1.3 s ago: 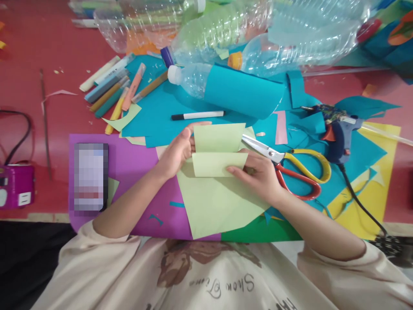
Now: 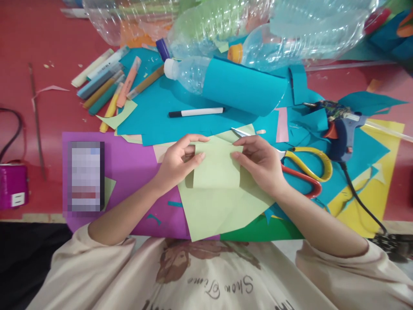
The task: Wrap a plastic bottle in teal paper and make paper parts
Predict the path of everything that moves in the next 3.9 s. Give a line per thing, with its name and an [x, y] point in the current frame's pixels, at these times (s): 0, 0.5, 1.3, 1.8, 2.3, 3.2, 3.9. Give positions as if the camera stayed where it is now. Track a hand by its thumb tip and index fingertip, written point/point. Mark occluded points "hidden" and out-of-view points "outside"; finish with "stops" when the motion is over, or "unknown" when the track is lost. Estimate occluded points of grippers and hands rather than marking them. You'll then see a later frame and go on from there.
small light green paper rectangle: [217, 164] [218, 166] [218, 167] [218, 166] [218, 167] [215, 182] [222, 160]
left hand: [207, 154]/[208, 142] [205, 151]/[209, 148] [204, 149]/[208, 149] [204, 149]/[209, 140] [203, 150]/[212, 149] [208, 161]/[218, 161] [211, 170]/[214, 134]
right hand: [231, 153]/[234, 147] [232, 153]/[234, 149] [232, 152]/[235, 150] [232, 153]/[235, 149] [231, 154]/[234, 150] [226, 164]/[219, 162] [242, 148]/[244, 155]

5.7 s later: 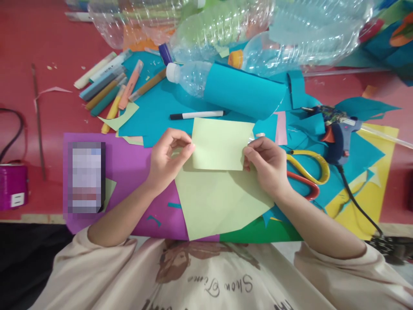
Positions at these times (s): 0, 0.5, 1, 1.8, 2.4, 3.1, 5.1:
small light green paper rectangle: [221, 145] [222, 144] [221, 145] [221, 145] [225, 139] [229, 135] [226, 156]
left hand: [196, 146]/[188, 145] [198, 146]/[197, 145] [198, 150]/[199, 133] [198, 153]/[197, 123] [199, 148]/[201, 143] [201, 152]/[204, 151] [199, 149]/[180, 169]
right hand: [242, 147]/[247, 156] [243, 145]/[249, 154] [243, 146]/[249, 155] [244, 146]/[249, 154] [249, 144]/[251, 151] [253, 141]/[255, 148] [244, 149]/[250, 158]

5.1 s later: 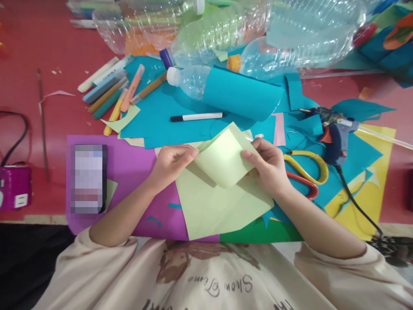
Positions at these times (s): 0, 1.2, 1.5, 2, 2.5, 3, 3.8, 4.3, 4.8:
small light green paper rectangle: [225, 157] [216, 142] [216, 146] [213, 147] [204, 144] [205, 147] [211, 153] [213, 157] [214, 156]
scissors with red and yellow handles: [283, 160] [283, 160] [283, 160] [283, 160] [279, 160] [284, 159] [288, 176] [282, 176] [282, 175]
left hand: [200, 150]/[181, 170] [199, 151]/[202, 142] [205, 158]/[209, 143] [204, 160]/[210, 144] [196, 157]/[200, 142] [196, 160]/[203, 145] [196, 167]/[207, 152] [197, 171]/[210, 155] [198, 170]/[211, 156]
right hand: [243, 150]/[250, 159] [233, 158]/[230, 148] [231, 162]/[228, 146] [238, 161]/[232, 143] [289, 177]/[282, 154] [290, 168]/[281, 155] [283, 194]/[276, 170] [277, 193]/[270, 169] [275, 193]/[269, 169]

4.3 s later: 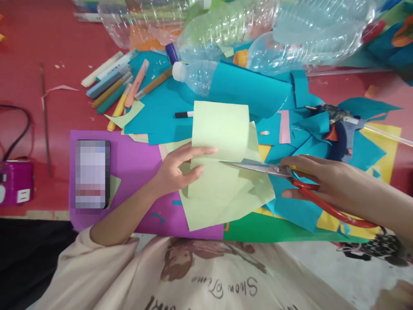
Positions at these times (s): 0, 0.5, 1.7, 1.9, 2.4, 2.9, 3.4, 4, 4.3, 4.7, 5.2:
small light green paper rectangle: [218, 152] [220, 152] [219, 150] [218, 152] [223, 158] [225, 162] stops
scissors with red and yellow handles: [288, 172] [288, 172] [289, 175] [286, 176] [286, 178] [282, 179] [283, 178] [285, 179] [277, 178] stops
left hand: [202, 167]/[216, 151] [203, 166]/[216, 152] [203, 167]/[217, 148] [203, 166]/[217, 148] [203, 171]/[222, 154] [204, 172]/[223, 155] [204, 170]/[220, 150] [205, 170]/[223, 153] stops
right hand: [284, 189]/[275, 167] [281, 190]/[273, 167] [284, 191]/[276, 167] [281, 192]/[272, 167] [278, 194]/[271, 173] [274, 196]/[268, 174] [282, 197]/[269, 174] [282, 196]/[270, 174] [274, 197]/[264, 175] stops

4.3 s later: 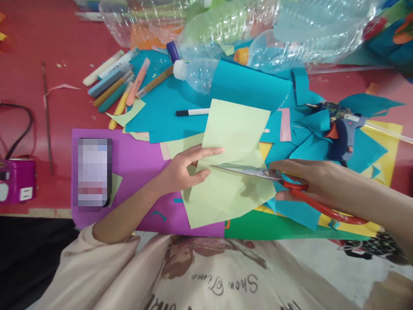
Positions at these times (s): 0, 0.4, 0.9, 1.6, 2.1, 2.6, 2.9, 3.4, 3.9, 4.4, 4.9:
small light green paper rectangle: [227, 158] [225, 158] [226, 158] [226, 156] [226, 154] [226, 154] [226, 154] [221, 143] [200, 107] [222, 184] [215, 155]
scissors with red and yellow handles: [278, 176] [277, 175] [277, 176] [275, 175] [275, 175] [273, 174] [271, 173] [272, 170] [279, 158] [287, 151] [287, 151]
left hand: [206, 169]/[226, 152] [207, 169]/[224, 150] [207, 170]/[226, 152] [207, 166]/[222, 148] [207, 167]/[224, 146] [207, 167]/[226, 147] [207, 168]/[226, 148] [205, 160]/[216, 140] [183, 128]/[184, 119] [222, 174]/[224, 160] [210, 141]/[203, 137]
right hand: [275, 194]/[265, 173] [273, 193]/[265, 174] [272, 195]/[262, 174] [271, 194]/[263, 172] [272, 194]/[262, 172] [270, 192]/[259, 170] [268, 190]/[258, 169] [263, 184]/[261, 166] [288, 170]/[278, 152] [238, 172]/[230, 153] [239, 143]/[239, 145]

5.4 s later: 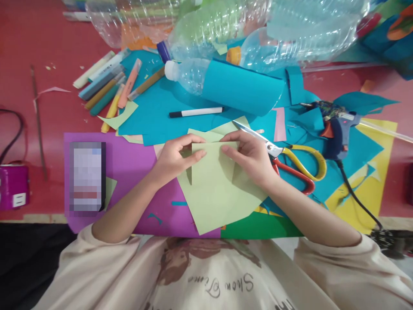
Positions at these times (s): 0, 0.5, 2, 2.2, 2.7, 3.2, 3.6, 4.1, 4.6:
small light green paper rectangle: [213, 167] [215, 173] [215, 174] [215, 174] [215, 175] [215, 169] [216, 177] [212, 174] [211, 171]
left hand: [208, 151]/[206, 147] [207, 153]/[214, 148] [214, 160]/[215, 157] [214, 160]/[215, 158] [215, 160]/[215, 159] [205, 149]/[206, 148] [215, 162]/[216, 158] [211, 156]/[214, 156] [209, 153]/[211, 152]
right hand: [221, 146]/[220, 145] [227, 150]/[217, 148] [221, 158]/[216, 159] [222, 158]/[216, 160] [219, 158]/[214, 161] [225, 151]/[222, 153] [219, 159]/[215, 161] [221, 157]/[218, 157] [222, 154]/[219, 153]

